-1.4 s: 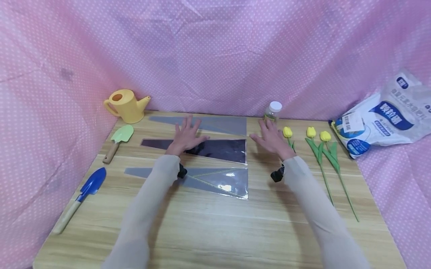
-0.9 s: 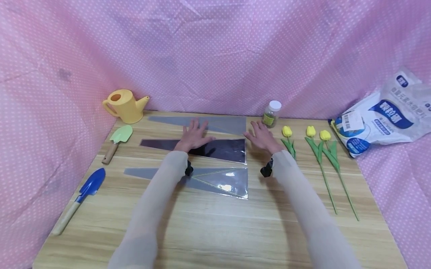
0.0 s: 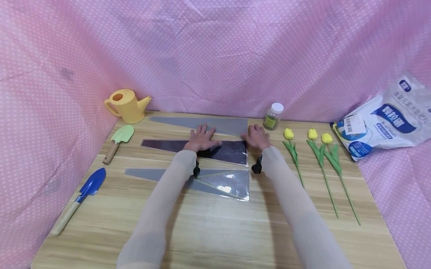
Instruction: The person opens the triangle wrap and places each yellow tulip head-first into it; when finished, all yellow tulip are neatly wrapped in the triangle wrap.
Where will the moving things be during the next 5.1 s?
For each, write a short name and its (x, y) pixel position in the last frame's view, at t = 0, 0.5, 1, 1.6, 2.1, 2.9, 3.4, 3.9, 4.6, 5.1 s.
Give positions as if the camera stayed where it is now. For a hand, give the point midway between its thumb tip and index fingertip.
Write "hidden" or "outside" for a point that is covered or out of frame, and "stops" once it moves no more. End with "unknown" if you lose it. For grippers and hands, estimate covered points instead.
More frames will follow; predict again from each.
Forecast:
right hand: (244, 131) (245, 132) (245, 131) (245, 131) (246, 131) (240, 126) (242, 119) (240, 119) (239, 117) (235, 120)

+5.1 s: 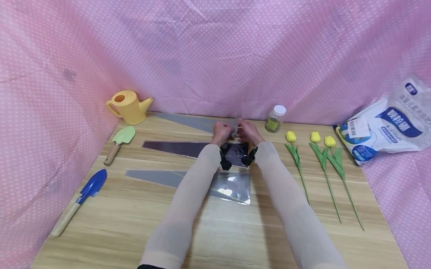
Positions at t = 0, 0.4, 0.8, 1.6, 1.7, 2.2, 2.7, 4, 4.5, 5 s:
right hand: (236, 122) (235, 123) (237, 125) (244, 131) (244, 131) (245, 134) (244, 130) (294, 133) (305, 156) (303, 170)

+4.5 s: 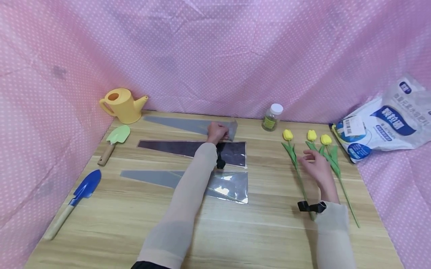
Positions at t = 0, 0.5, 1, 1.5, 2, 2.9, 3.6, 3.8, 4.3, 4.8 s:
yellow tulip with green stem: (297, 167) (297, 167) (297, 168) (295, 167) (295, 163) (295, 155) (292, 147) (292, 144) (295, 134) (296, 128)
right hand: (302, 155) (300, 168) (299, 175) (296, 175) (295, 170) (291, 162) (286, 151) (287, 148) (286, 138) (284, 131)

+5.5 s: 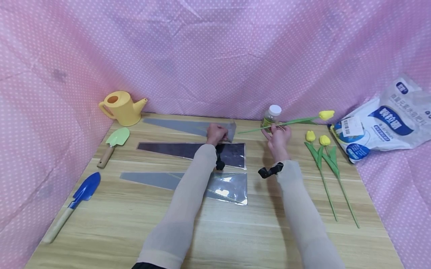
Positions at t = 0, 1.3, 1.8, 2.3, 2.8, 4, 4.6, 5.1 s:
yellow tulip with green stem: (289, 123) (281, 122) (274, 123) (270, 122) (263, 123) (252, 124) (246, 124) (244, 126)
left hand: (226, 132) (226, 131) (230, 127) (230, 126) (233, 126) (232, 125) (237, 125) (237, 124)
right hand: (275, 124) (268, 122) (262, 124) (264, 120) (257, 122) (265, 119) (259, 120) (263, 122)

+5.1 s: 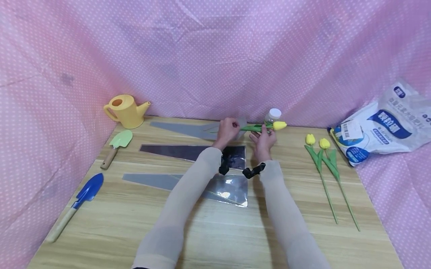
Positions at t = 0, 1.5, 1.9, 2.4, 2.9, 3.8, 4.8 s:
translucent gray triangle wrap: (204, 131) (205, 132) (203, 133) (207, 134) (213, 132) stops
yellow tulip with green stem: (244, 129) (232, 129) (228, 129) (231, 130) (236, 131) stops
left hand: (238, 127) (242, 126) (244, 126) (242, 124) (225, 130) (220, 127) (219, 129)
right hand: (264, 125) (255, 125) (251, 125) (254, 124) (260, 125) (264, 125) (273, 125)

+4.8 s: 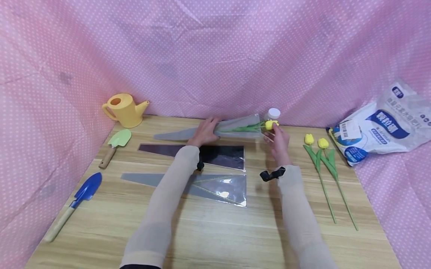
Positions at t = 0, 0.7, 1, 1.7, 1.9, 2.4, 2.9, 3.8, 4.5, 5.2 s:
yellow tulip with green stem: (237, 130) (231, 130) (230, 131) (228, 131) (226, 132) (222, 132) (219, 132) (217, 131) (214, 131) (205, 130)
right hand: (272, 124) (266, 126) (266, 126) (265, 127) (264, 127) (261, 128) (261, 126) (259, 128) (258, 126) (247, 136)

